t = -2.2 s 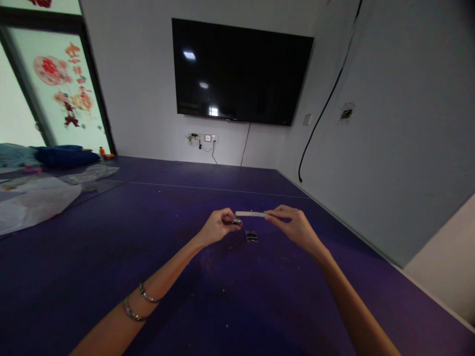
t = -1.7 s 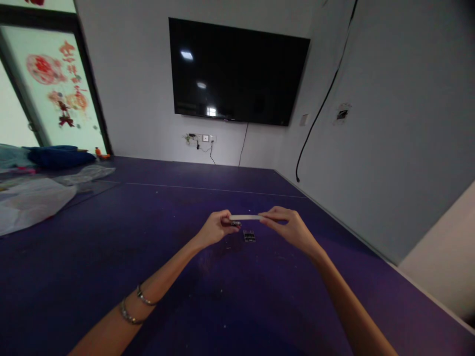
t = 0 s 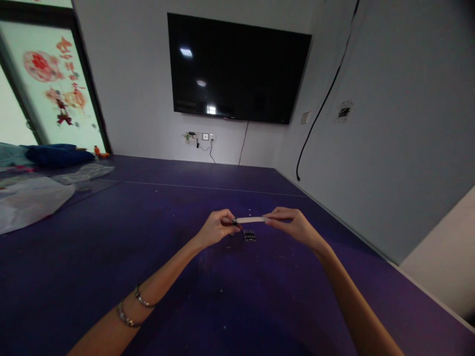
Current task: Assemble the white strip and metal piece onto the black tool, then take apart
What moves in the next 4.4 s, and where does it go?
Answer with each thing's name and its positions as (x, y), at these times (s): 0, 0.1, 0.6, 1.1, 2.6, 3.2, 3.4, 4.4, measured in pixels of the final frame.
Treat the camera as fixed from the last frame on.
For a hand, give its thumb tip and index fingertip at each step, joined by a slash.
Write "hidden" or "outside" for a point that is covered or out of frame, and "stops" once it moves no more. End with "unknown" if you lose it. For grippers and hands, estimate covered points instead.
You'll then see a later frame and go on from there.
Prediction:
black and silver razor handle: (232, 223) (232, 224) (233, 223) (231, 223) (230, 224) (233, 227) (233, 227) (225, 215)
left hand: (240, 232)/(234, 226) (240, 232)/(234, 226) (241, 232)/(236, 226) (241, 231)/(235, 225) (240, 233)/(233, 226) (240, 235)/(233, 228) (239, 234)/(233, 229) (230, 217)/(232, 219)
right hand: (268, 222)/(262, 218) (269, 221)/(263, 218) (269, 223)/(262, 219) (267, 223)/(260, 220) (265, 222)/(259, 218) (264, 222)/(257, 218) (263, 222)/(257, 218) (250, 227)/(249, 223)

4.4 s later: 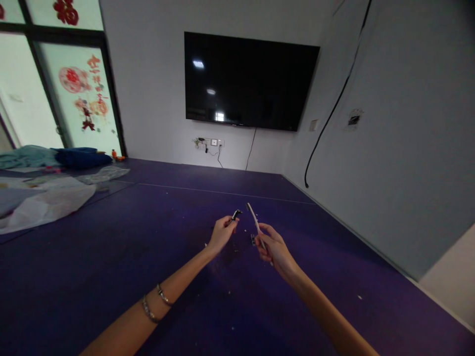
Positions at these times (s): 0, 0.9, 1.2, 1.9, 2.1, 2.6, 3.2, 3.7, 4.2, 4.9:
white strip-shaped brush: (257, 225) (253, 235) (255, 235) (252, 241) (255, 235) (254, 239) (253, 243) (258, 243) (255, 240) (255, 239)
black and silver razor handle: (233, 218) (236, 223) (236, 222) (236, 223) (238, 223) stops
left hand: (238, 220)/(240, 222) (238, 226)/(240, 228) (237, 226)/(239, 228) (238, 227)/(239, 229) (239, 228)/(240, 230) stops
right hand: (258, 230)/(257, 226) (255, 242)/(253, 232) (255, 244)/(254, 233) (254, 247)/(253, 236) (255, 245)/(254, 233) (254, 248)/(254, 236) stops

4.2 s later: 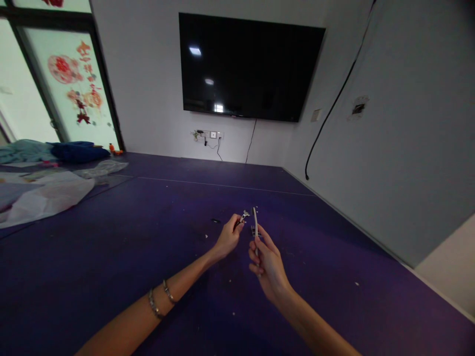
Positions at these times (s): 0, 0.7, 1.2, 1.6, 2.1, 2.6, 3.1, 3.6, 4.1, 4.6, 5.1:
white strip-shaped brush: (256, 230) (255, 230) (254, 228) (261, 222) (277, 206) (268, 214) (261, 226) (259, 222) (260, 220) stops
black and silver razor handle: (241, 220) (239, 219) (239, 219) (238, 217) (238, 218) (239, 220) (243, 225) (247, 233) (251, 240) stops
left hand: (244, 223)/(244, 225) (242, 222)/(244, 223) (243, 222)/(244, 223) (241, 220)/(243, 219) (242, 220)/(244, 217) (241, 222)/(245, 222) (243, 226)/(249, 224) (250, 228)/(255, 234) (255, 232)/(256, 235) stops
right hand: (254, 240)/(255, 228) (253, 240)/(255, 228) (252, 240)/(254, 227) (260, 231)/(259, 221) (276, 209)/(272, 207) (275, 218)/(273, 224) (269, 226)/(272, 235) (269, 222)/(270, 231) (268, 221)/(269, 229) stops

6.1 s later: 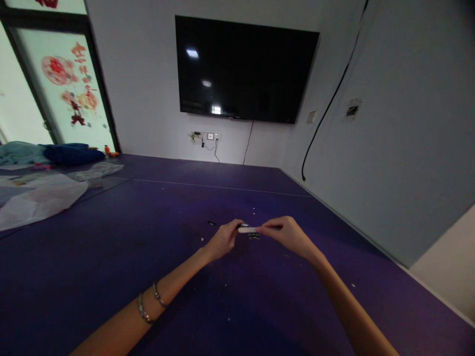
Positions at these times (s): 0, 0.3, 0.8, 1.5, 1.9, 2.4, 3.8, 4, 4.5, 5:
white strip-shaped brush: (250, 229) (251, 230) (254, 223) (251, 231) (247, 233) (242, 239) (243, 235) (241, 239) (252, 212) (238, 223)
black and silver razor handle: (242, 225) (239, 225) (238, 224) (236, 228) (236, 228) (235, 226) (233, 227) (233, 227) (228, 233) (231, 242)
left hand: (239, 230)/(246, 227) (239, 228)/(245, 225) (239, 226)/(244, 227) (239, 224)/(239, 230) (238, 226)/(239, 231) (236, 226)/(238, 230) (235, 222)/(236, 227) (236, 222)/(236, 226) (234, 228)/(233, 230) (237, 236)/(234, 238)
right hand: (260, 227)/(259, 234) (260, 228)/(260, 233) (263, 224)/(264, 232) (247, 227)/(243, 229) (243, 230)/(242, 236) (241, 232)/(239, 238) (241, 232)/(239, 237) (240, 234)/(238, 238) (251, 214)/(250, 216) (244, 223)/(247, 228)

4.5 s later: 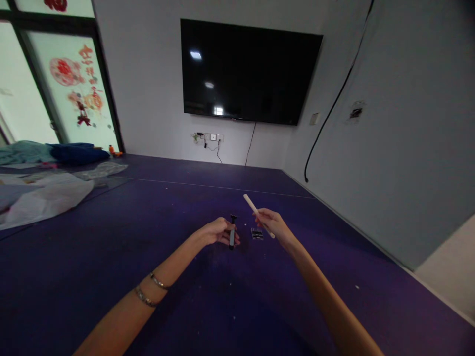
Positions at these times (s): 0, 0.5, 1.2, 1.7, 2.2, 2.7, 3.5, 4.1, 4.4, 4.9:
white strip-shaped brush: (257, 213) (242, 223) (245, 221) (246, 222) (251, 219) (253, 218) (271, 222) (251, 253) stops
black and silver razor handle: (232, 233) (235, 242) (236, 246) (238, 244) (240, 242) (241, 243) (232, 221) (231, 220) (232, 223) (235, 227)
left hand: (238, 228)/(237, 230) (241, 237)/(238, 238) (243, 241)/(239, 239) (243, 240)/(240, 238) (246, 237)/(243, 236) (248, 238)/(244, 236) (240, 217)/(238, 217) (238, 216)/(237, 216) (239, 219)/(239, 219) (243, 224)/(241, 224)
right hand: (255, 215)/(254, 216) (248, 224)/(251, 229) (251, 223)/(252, 228) (253, 223)/(254, 228) (256, 221)/(256, 225) (258, 220)/(258, 225) (265, 215)/(264, 224) (250, 241)/(253, 244) (250, 242)/(252, 245) (257, 229)/(260, 235)

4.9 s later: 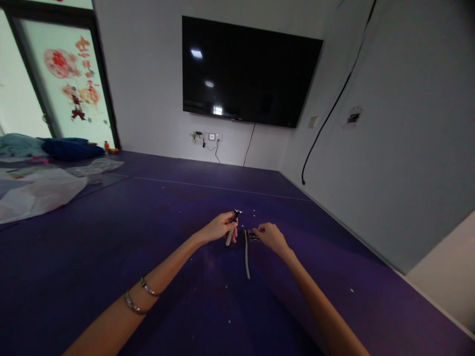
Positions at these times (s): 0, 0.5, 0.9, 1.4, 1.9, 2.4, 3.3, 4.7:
small metal razor blade cartridge: hidden hidden (252, 233) (254, 229) (257, 218) (246, 217) (242, 216) (241, 216)
left hand: (240, 225)/(238, 226) (239, 226)/(237, 226) (238, 227)/(237, 228) (238, 229)/(237, 228) (242, 236)/(238, 233) stops
right hand: (253, 230)/(256, 237) (257, 231)/(253, 233) (256, 234)/(252, 235) (256, 230)/(254, 230) (259, 221)/(255, 217) (253, 222)/(248, 217) (249, 220)/(246, 217) (247, 220)/(245, 217)

